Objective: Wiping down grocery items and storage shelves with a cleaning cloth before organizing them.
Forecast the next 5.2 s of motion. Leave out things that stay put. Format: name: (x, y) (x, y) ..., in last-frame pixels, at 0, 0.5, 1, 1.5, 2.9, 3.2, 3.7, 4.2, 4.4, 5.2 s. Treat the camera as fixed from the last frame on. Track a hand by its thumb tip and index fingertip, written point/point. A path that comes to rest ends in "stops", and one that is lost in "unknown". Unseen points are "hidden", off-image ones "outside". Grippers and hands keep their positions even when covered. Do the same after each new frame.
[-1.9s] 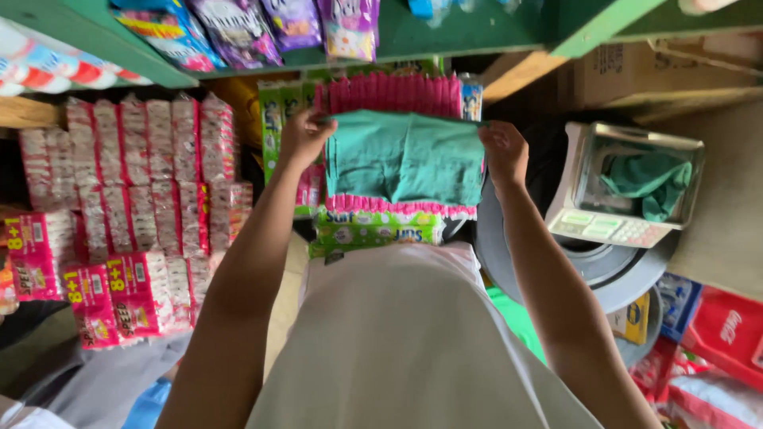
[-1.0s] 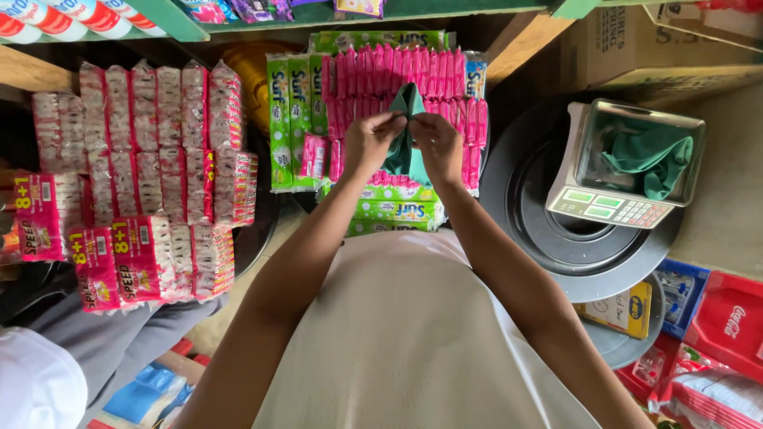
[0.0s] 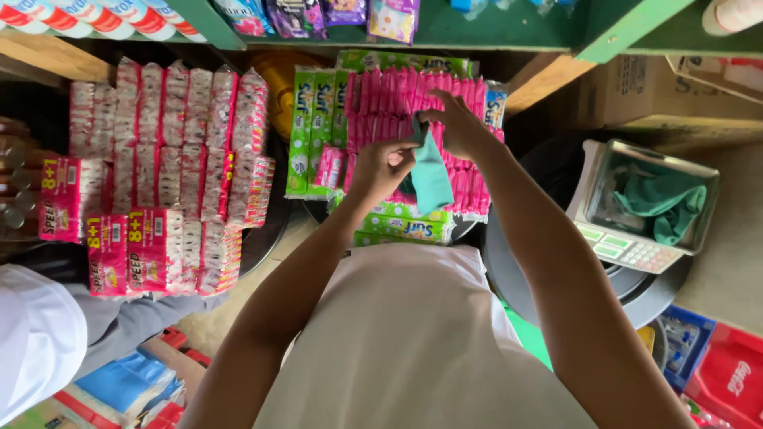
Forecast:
green cleaning cloth: (428, 167) (360, 157) (371, 208) (415, 123) (397, 186) (402, 170) (403, 163) (403, 162) (404, 161) (400, 153)
left hand: (412, 156)/(415, 144) (324, 142)/(328, 132) (345, 148)/(351, 141) (366, 128)/(371, 126) (363, 213)/(367, 207) (370, 160)/(369, 154) (365, 142)/(364, 138) (401, 176)/(397, 142) (404, 177)/(398, 143) (394, 163)/(383, 144)
right hand: (451, 134)/(420, 120) (420, 156)/(413, 138) (390, 271)/(389, 255) (440, 176)/(448, 173) (436, 228)/(430, 220) (439, 166)/(440, 156) (441, 143)/(441, 130) (406, 171)/(411, 139) (406, 176)/(413, 141) (410, 161)/(420, 144)

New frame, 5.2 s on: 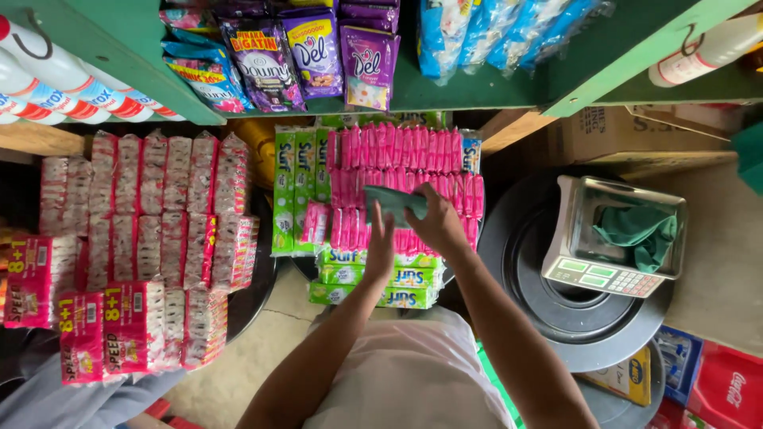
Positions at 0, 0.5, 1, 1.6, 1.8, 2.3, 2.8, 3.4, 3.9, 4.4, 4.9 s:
green cleaning cloth: (395, 204) (392, 215) (343, 246) (337, 349) (351, 392) outside (252, 409) (293, 348) (301, 282) (314, 263) (255, 284)
pink Speed 8+1 detergent bar pack: (134, 325) (134, 325) (134, 325) (134, 325) (134, 325) (134, 325) (134, 325) (134, 325) (134, 325) (110, 321) (164, 322)
left hand: (389, 215)/(376, 195) (337, 194)/(400, 196) (352, 259)/(364, 234) (334, 367)/(352, 323) (355, 409)/(365, 377) outside outside/(246, 398) (118, 329)/(81, 303) (142, 324)/(92, 302) (126, 323)/(72, 306) (118, 330)/(118, 301)
right hand: (405, 212)/(413, 194) (369, 254)/(365, 227) (356, 240)/(360, 224) (340, 337)/(349, 331) (354, 382)/(363, 375) (403, 418)/(374, 416) (263, 407)/(252, 391) (308, 345)/(306, 331) (313, 270)/(309, 265) (326, 249)/(317, 247) (263, 266)/(260, 266)

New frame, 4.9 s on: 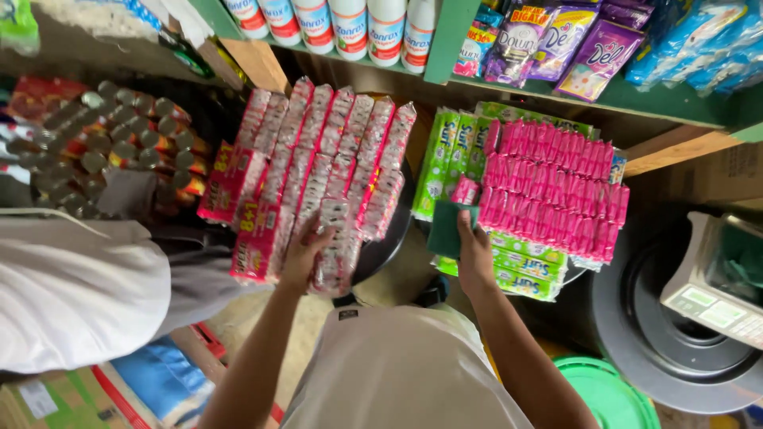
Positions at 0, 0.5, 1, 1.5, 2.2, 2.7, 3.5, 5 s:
green cleaning cloth: (451, 229) (364, 190) (380, 169) (393, 176) (418, 158) (431, 153) (358, 242) (411, 163)
pink Speed 8+1 detergent bar pack: (334, 245) (371, 237) (380, 219) (387, 215) (384, 209) (398, 211) (383, 188) (391, 216)
left hand: (330, 232)/(324, 211) (346, 200)/(379, 209) (353, 179)/(387, 191) (355, 176)/(397, 188) (360, 165)/(402, 174) (373, 176)/(408, 187) (372, 166)/(415, 176) (357, 170)/(409, 181)
right hand: (470, 214)/(456, 216) (365, 193)/(370, 169) (384, 179)/(386, 165) (399, 185)/(403, 168) (413, 160)/(427, 154) (428, 155)/(444, 152) (368, 238)/(375, 220) (407, 175)/(414, 158)

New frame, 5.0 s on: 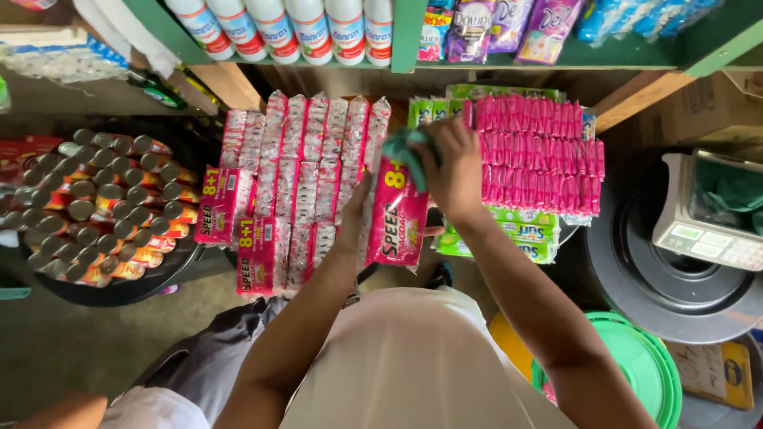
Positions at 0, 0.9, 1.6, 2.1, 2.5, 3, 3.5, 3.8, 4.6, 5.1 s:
green cleaning cloth: (409, 153) (361, 247) (381, 239) (395, 243) (446, 153) (478, 160) (539, 157) (528, 192) (421, 170) (491, 137)
pink Speed 8+1 detergent bar pack: (398, 209) (363, 189) (373, 187) (385, 186) (404, 210) (441, 209) (496, 210) (504, 157) (435, 130) (403, 173)
left hand: (359, 172)/(410, 170) (320, 169)/(373, 149) (346, 167)/(393, 146) (374, 178)/(410, 167) (391, 184)/(425, 178) (423, 173)/(460, 168) (482, 163)/(518, 159) (475, 140)/(518, 138) (414, 118)/(445, 112) (405, 169)/(386, 122)
right hand: (407, 165)/(410, 147) (380, 249)/(368, 231) (394, 229)/(393, 212) (400, 237)/(406, 224) (448, 151)/(459, 150) (480, 154)/(493, 149) (543, 155)/(552, 149) (534, 183)/(547, 177) (452, 178)/(442, 157) (509, 121)/(503, 124)

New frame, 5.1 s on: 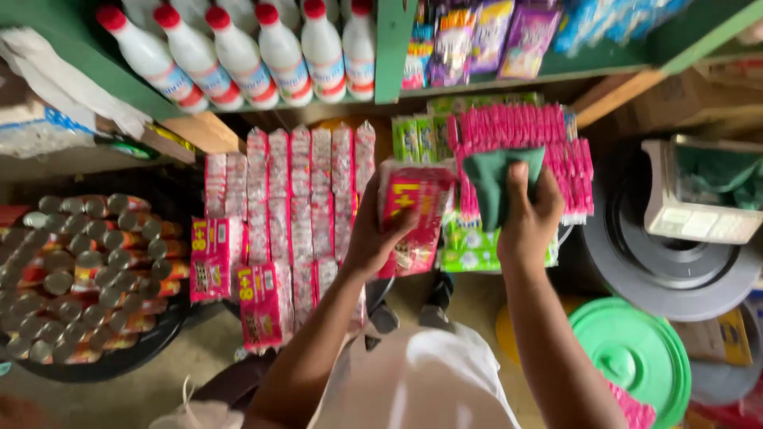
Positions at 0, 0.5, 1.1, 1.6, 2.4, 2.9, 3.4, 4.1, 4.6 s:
green cleaning cloth: (501, 179) (596, 270) (702, 352) (512, 316) (417, 251) (395, 156) hidden outside outside
pink Speed 8+1 detergent bar pack: (414, 218) (539, 293) (651, 399) (433, 268) (368, 239) (327, 181) hidden hidden hidden
left hand: (417, 215)/(390, 168) (542, 320)/(543, 260) (647, 425)/(644, 361) (403, 256)/(442, 236) (347, 229)/(370, 219) (309, 212)/(328, 164) unknown
right hand: (518, 164)/(510, 164) (596, 261)/(604, 261) (694, 345)/(694, 349) (514, 284)/(499, 277) (404, 248)/(403, 240) (369, 202)/(351, 183) unknown

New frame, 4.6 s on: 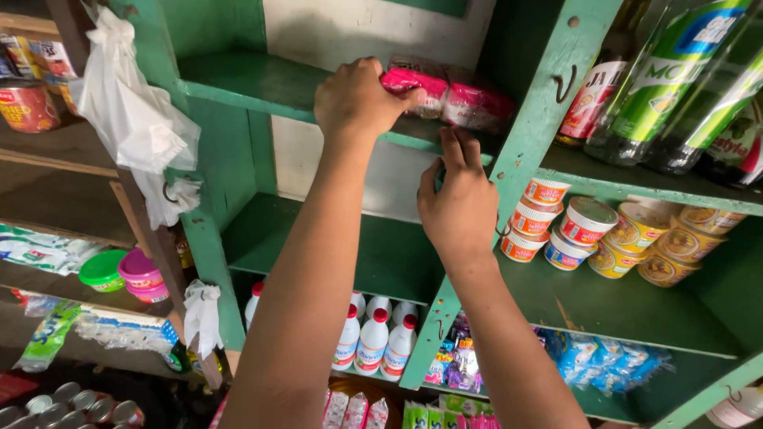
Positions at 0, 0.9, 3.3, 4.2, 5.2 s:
green cleaning cloth: (436, 179) (426, 202) hidden outside outside
left hand: (421, 102)/(375, 94) (401, 99)/(369, 91) outside/(406, 422) outside outside

